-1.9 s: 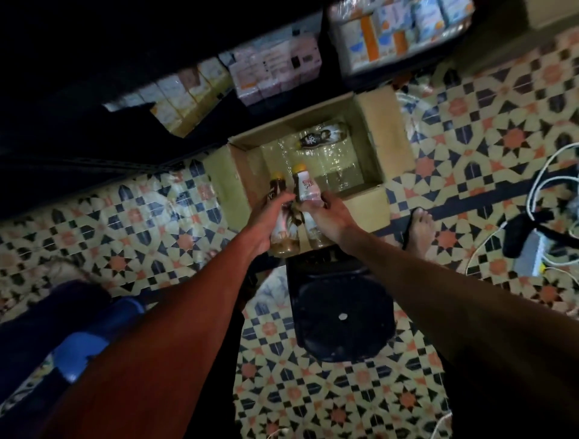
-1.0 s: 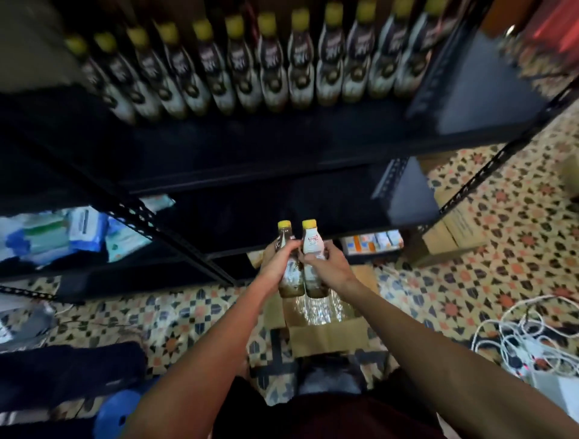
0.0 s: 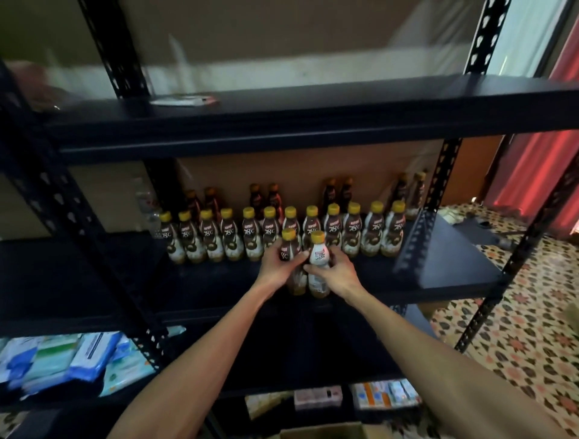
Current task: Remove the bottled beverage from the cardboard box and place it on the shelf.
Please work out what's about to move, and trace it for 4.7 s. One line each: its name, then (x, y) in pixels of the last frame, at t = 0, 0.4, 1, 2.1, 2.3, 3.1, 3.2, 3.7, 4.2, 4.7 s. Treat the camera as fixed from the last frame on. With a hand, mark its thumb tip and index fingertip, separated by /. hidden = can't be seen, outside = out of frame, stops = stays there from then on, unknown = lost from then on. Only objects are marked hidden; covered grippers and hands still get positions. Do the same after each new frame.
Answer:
yellow-capped brown drink bottle: (292, 262) (294, 260) (295, 259) (296, 261) (296, 260) (295, 260) (295, 260) (318, 259) (388, 253) (414, 245)
yellow-capped brown drink bottle: (318, 264) (318, 260) (319, 261) (319, 261) (318, 260) (318, 259) (318, 259) (339, 258) (411, 253) (432, 245)
left hand: (308, 253)/(299, 242) (312, 261)/(303, 240) (291, 237)/(301, 230) (294, 244)/(301, 229) (299, 248)/(301, 224) (298, 249)/(301, 226) (298, 249)/(302, 227) (321, 247)/(324, 227) (407, 240)/(408, 226) (440, 221)/(441, 208)
right hand: (303, 267)/(319, 252) (303, 266)/(318, 246) (317, 244)/(311, 233) (317, 244)/(313, 233) (307, 243)/(311, 233) (310, 238)/(308, 231) (316, 237)/(307, 231) (341, 248)/(333, 228) (424, 244)/(418, 228) (455, 237)/(445, 218)

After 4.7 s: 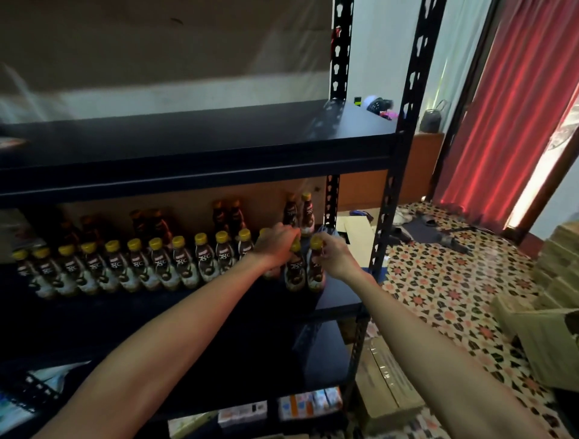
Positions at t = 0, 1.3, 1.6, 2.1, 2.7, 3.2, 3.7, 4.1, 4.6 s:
yellow-capped brown drink bottle: (295, 267) (290, 255) stops
yellow-capped brown drink bottle: (316, 264) (308, 250) stops
left hand: (295, 249)/(299, 235) (261, 285)/(264, 261) (200, 331)/(207, 307) outside/(183, 418) outside outside outside outside outside
right hand: (318, 261)/(311, 243) (277, 277)/(292, 251) (213, 323)/(227, 296) outside/(208, 421) outside outside outside outside outside

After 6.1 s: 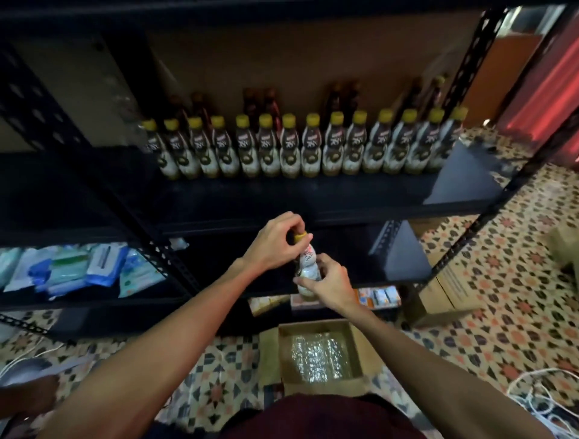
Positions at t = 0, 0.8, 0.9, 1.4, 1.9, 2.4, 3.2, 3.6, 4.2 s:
yellow-capped brown drink bottle: (446, 140) (446, 140) (446, 140) (446, 140) (446, 140) (446, 140) (446, 140) (452, 140) (463, 138)
yellow-capped brown drink bottle: (308, 266) (313, 167) (314, 166) (312, 164) (315, 163) (320, 161) (440, 152) (498, 146) (501, 132)
left hand: (310, 236)/(299, 235) (314, 139)/(314, 140) (315, 139)/(315, 140) (320, 133)/(318, 138) (319, 136)/(320, 139) (322, 146)/(325, 133) (432, 144)/(434, 137) (481, 138)/(485, 132) (472, 116)/(473, 109)
right hand: (295, 282)/(307, 267) (297, 184)/(311, 168) (298, 182)/(312, 167) (304, 155)/(316, 151) (312, 153)/(312, 138) (307, 162)/(311, 137) (410, 159)/(411, 148) (456, 156)/(457, 145) (465, 141)/(477, 131)

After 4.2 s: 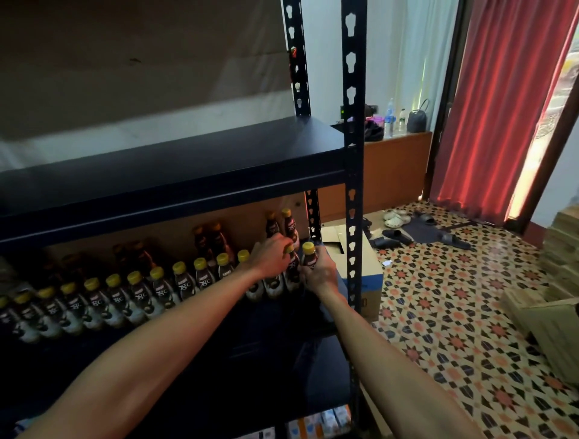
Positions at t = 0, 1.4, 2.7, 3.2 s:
yellow-capped brown drink bottle: (291, 269) (279, 271) stops
yellow-capped brown drink bottle: (309, 265) (297, 266) stops
yellow-capped brown drink bottle: (15, 322) (15, 322) outside outside
yellow-capped brown drink bottle: (38, 318) (38, 318) (30, 334) (14, 357)
left hand: (288, 252)/(293, 243) (99, 288)/(104, 273) outside outside/(5, 317)
right hand: (301, 267)/(308, 258) (105, 291)/(99, 274) (15, 328)/(15, 316) outside

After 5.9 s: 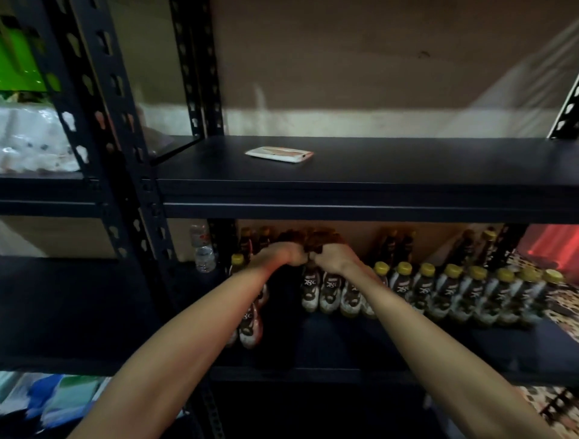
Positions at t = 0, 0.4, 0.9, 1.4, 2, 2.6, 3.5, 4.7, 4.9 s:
yellow-capped brown drink bottle: (310, 287) (311, 286) (315, 314) (316, 323) (323, 310) stops
yellow-capped brown drink bottle: (331, 289) (331, 287) (341, 315) (343, 324) (354, 323) stops
yellow-capped brown drink bottle: (351, 294) (351, 294) (351, 294) (351, 294) (351, 294) (355, 288) (316, 278) stops
yellow-capped brown drink bottle: (375, 288) (375, 288) (375, 288) (375, 288) (375, 288) (376, 289) (338, 278) (371, 276) (371, 276)
left hand: (302, 259)/(299, 253) (318, 275)/(318, 260) (321, 307)/(320, 292) (323, 316)/(323, 300) (348, 276)/(344, 262) (359, 281)/(357, 265) (317, 275)/(315, 250) (417, 275)/(405, 261) (412, 284)/(407, 272)
right hand: (310, 252)/(316, 254) (337, 277)/(328, 274) (337, 310)/(339, 297) (341, 319)/(343, 308) (355, 283)/(355, 268) (378, 282)/(367, 270) (335, 281)/(336, 272) (431, 269)/(432, 270) (430, 282)/(418, 273)

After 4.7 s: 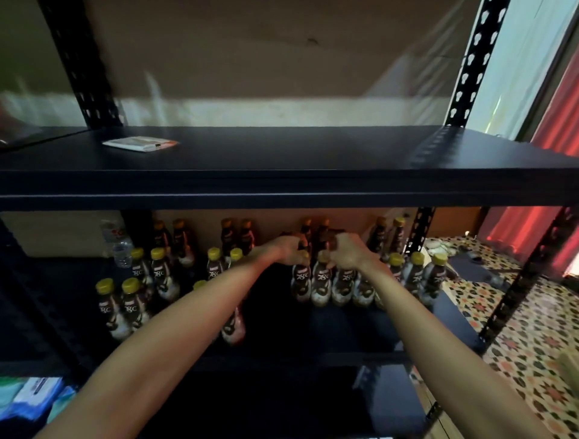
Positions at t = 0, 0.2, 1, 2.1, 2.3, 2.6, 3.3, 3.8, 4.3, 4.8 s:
yellow-capped brown drink bottle: (301, 279) (303, 276) (313, 310) stops
yellow-capped brown drink bottle: (321, 279) (322, 278) (335, 310) stops
yellow-capped brown drink bottle: (343, 283) (343, 283) (343, 283) (343, 283) (343, 283) (347, 273) (309, 267) stops
yellow-capped brown drink bottle: (364, 288) (364, 288) (364, 288) (364, 288) (367, 280) (364, 281) (330, 267) (329, 267) (333, 266) (336, 260)
left hand: (309, 262)/(304, 249) (307, 271)/(306, 260) (317, 304)/(314, 284) (336, 273)/(328, 256) (355, 256)/(344, 244) (352, 269)/(350, 258) (314, 265)/(311, 257) (314, 267)/(313, 256) (331, 254)/(325, 237) (410, 267)/(400, 256)
right hand: (323, 256)/(325, 257) (325, 269)/(316, 261) (335, 301)/(337, 286) (346, 271)/(348, 258) (356, 258)/(357, 245) (372, 273)/(359, 255) (328, 275)/(327, 255) (328, 271)/(329, 252) (333, 261)/(339, 252) (423, 259)/(408, 256)

